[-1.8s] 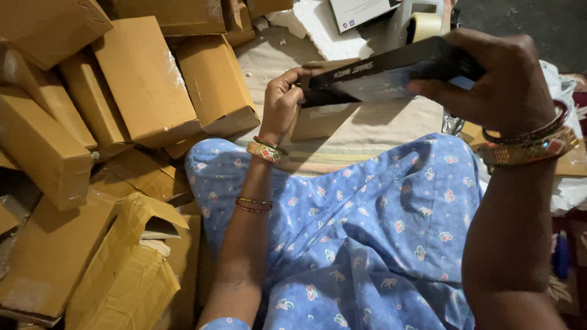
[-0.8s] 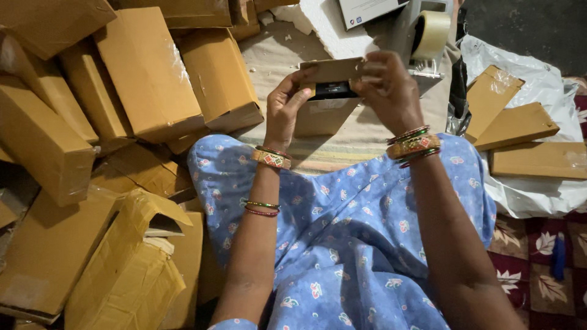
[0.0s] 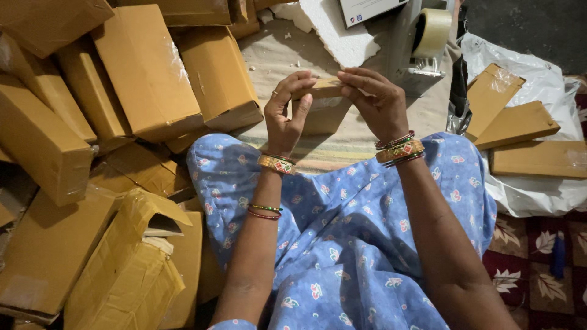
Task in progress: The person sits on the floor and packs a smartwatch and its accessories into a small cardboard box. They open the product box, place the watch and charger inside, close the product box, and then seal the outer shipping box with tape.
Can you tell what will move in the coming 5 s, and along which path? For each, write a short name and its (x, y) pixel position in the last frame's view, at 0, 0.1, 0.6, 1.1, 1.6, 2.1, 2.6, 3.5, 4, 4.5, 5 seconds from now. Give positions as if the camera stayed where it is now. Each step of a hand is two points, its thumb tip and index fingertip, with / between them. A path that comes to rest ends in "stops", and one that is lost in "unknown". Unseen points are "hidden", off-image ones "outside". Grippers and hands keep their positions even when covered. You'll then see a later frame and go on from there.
slim brown cardboard shipping box: (325, 104) (325, 103) (325, 103) (330, 103) (329, 103) (328, 100) (327, 103) (318, 105) (322, 102) (306, 106) (335, 106)
left hand: (309, 94)/(312, 80) (310, 93)/(313, 80) (311, 96)/(315, 88) (329, 110)/(319, 95) (328, 110)/(314, 98) (328, 105)/(313, 93) (326, 104)/(312, 91) (322, 97)/(310, 88) (307, 89)/(304, 82) (294, 93)/(299, 84) (303, 108)/(296, 106)
right hand: (345, 90)/(343, 72) (345, 89)/(343, 73) (345, 91)/(343, 78) (348, 111)/(348, 90) (425, 65)/(436, 75) (438, 79)/(439, 77) (431, 92)/(433, 92) (319, 91)/(327, 85) (346, 83)/(375, 68) (308, 102)/(303, 91) (383, 91)/(386, 88)

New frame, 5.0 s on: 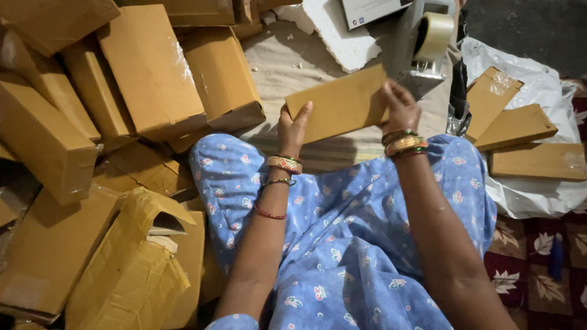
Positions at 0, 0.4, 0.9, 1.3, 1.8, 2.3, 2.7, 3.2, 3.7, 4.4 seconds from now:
slim brown cardboard shipping box: (339, 104) (329, 120) (326, 126) (345, 101) (331, 105) (331, 108) (343, 104) (338, 115) (332, 120) (557, 128)
left hand: (308, 106)/(300, 103) (302, 121)/(296, 116) (303, 124)/(293, 122) (305, 115)/(298, 90) (312, 121)/(295, 103) (311, 117)/(300, 104) (275, 102)/(287, 102) (292, 115)/(294, 112) (292, 118)/(292, 112) (299, 108)/(300, 108)
right hand: (388, 89)/(391, 86) (346, 122)/(368, 101) (358, 121)/(376, 101) (427, 95)/(408, 92) (325, 133)/(342, 103) (358, 109)/(377, 94) (424, 95)/(409, 93) (306, 145)/(316, 117) (366, 110)/(381, 107) (586, 167)/(568, 152)

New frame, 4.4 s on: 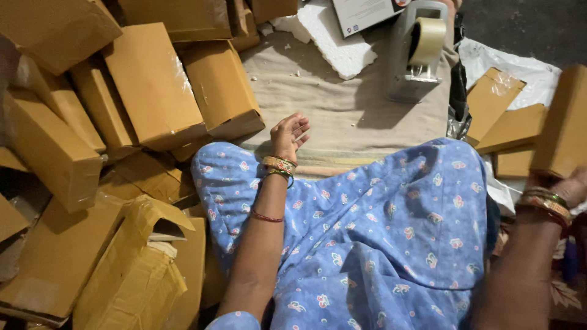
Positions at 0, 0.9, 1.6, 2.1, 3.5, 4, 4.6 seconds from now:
slim brown cardboard shipping box: (563, 124) (530, 180) stops
black smartwatch box lid: (367, 14) (367, 14) (377, 19) (328, 113) (362, 91) (360, 97) (346, 102)
white smartwatch box tray: hidden hidden hidden hidden (332, 127) (330, 122) (344, 133)
dark green card sheet: hidden hidden hidden hidden (341, 113) (341, 113) (357, 103)
left hand: (297, 115)/(299, 115) (289, 97)/(292, 93) (295, 93)/(299, 90) (310, 112)/(312, 116) (310, 124)/(310, 119) (307, 121)/(302, 119) (317, 130)/(308, 124)
right hand: outside/(575, 147) (345, 43)/(353, 33) (371, 23)/(381, 30) (331, 136)/(348, 110) (377, 115)/(382, 99) (363, 128)/(376, 107) (345, 149)/(362, 107)

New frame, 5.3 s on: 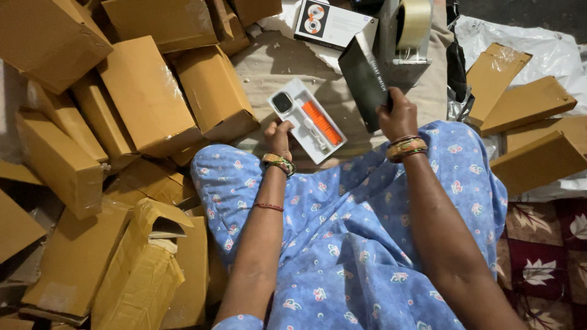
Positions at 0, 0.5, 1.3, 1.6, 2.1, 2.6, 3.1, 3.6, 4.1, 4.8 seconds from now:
black smartwatch box lid: (371, 78) (375, 87) (355, 78) (342, 111) (341, 110) (385, 103) (378, 100) (378, 100) (378, 100) (372, 101)
dark green card sheet: (360, 84) (349, 104) (328, 94) (318, 119) (318, 127) (297, 126) (343, 128) outside (495, 268) (495, 268)
left hand: (290, 124)/(288, 125) (287, 127)/(286, 131) (315, 109)/(318, 113) (294, 116)/(305, 104) (291, 116)/(292, 115) (270, 119)/(269, 117) (293, 123)/(296, 120) (280, 121)/(276, 117) (277, 124)/(272, 121) (286, 124)/(287, 127)
right hand: (381, 104)/(386, 88) (359, 126)/(395, 89) (360, 118)/(373, 93) (337, 140)/(349, 124) (351, 131)/(355, 129) (392, 115)/(414, 100) (376, 136)/(373, 134) outside/(583, 230) (567, 194)/(584, 195) (392, 122)/(403, 102)

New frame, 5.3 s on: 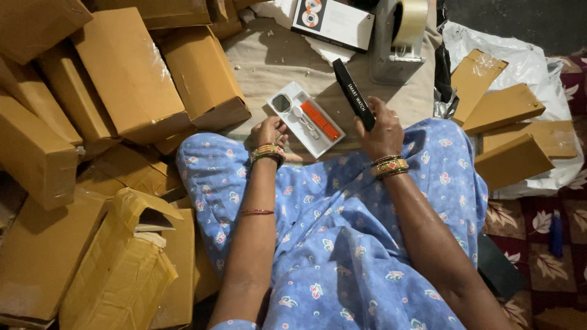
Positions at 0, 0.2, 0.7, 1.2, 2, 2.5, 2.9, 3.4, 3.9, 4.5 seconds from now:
black smartwatch box lid: (354, 93) (358, 93) (373, 99) stops
white smartwatch box tray: (305, 120) (306, 121) (308, 120) (305, 122) (303, 121) (303, 128) (313, 129) stops
orange watch strap: (320, 121) (320, 121) (320, 121) (320, 121) (316, 121) (313, 126) (322, 131) (327, 144) (373, 104) (324, 128)
left hand: (277, 117)/(277, 118) (291, 120)/(282, 108) (296, 119)/(298, 116) (307, 128)/(305, 119) (296, 129)/(279, 124) (294, 127)/(286, 126) (310, 133)/(295, 118) (308, 134)/(296, 120) stops
right hand: (359, 121)/(371, 100) (378, 120)/(384, 89) (351, 118)/(351, 107) (323, 142)/(326, 135) (327, 136)/(327, 126) (321, 144)/(322, 126) (325, 158)/(319, 117) (325, 151)/(329, 129) (378, 104)/(399, 88) (321, 125)/(332, 105)

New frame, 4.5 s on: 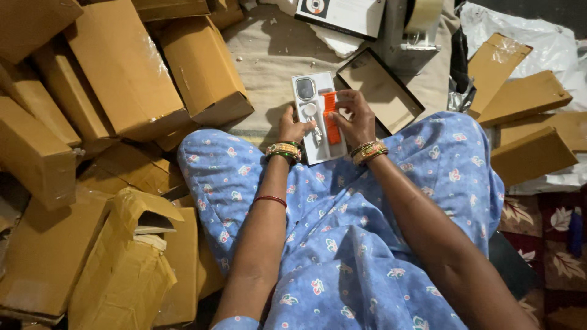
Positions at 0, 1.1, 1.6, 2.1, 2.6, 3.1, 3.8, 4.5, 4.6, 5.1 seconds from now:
black smartwatch box lid: (381, 91) (381, 91) (381, 91) (381, 91) (381, 91) (381, 91) (381, 91) (359, 87) (350, 85) (317, 107)
white smartwatch box tray: (320, 118) (324, 118) (323, 118) (324, 120) (323, 120) (322, 120) (322, 122) (305, 116) (305, 116) (297, 125)
orange watch strap: (331, 117) (340, 102) (340, 102) (340, 102) (340, 102) (340, 102) (340, 102) (340, 102) (340, 102) hidden
smartwatch body with black screen: (305, 88) (320, 64) (339, 64) (364, 64) (345, 74) (315, 90) (309, 93) (284, 91) stops
left hand: (314, 123)/(304, 110) (320, 122)/(311, 100) (319, 123)/(311, 109) (318, 125)/(305, 108) (319, 125)/(312, 112) (320, 125)/(309, 109) (318, 127)/(310, 112) (302, 119)/(291, 109) (301, 114)/(291, 110) (279, 108)/(285, 110)
right hand: (328, 113)/(340, 92) (315, 93)/(314, 69) (345, 67)/(342, 58) (408, 49)/(353, 37) (351, 65)/(350, 66) (320, 91)/(320, 77) (330, 92)/(317, 76) (379, 107)/(390, 93) (363, 107)/(373, 97) (320, 143)/(335, 102)

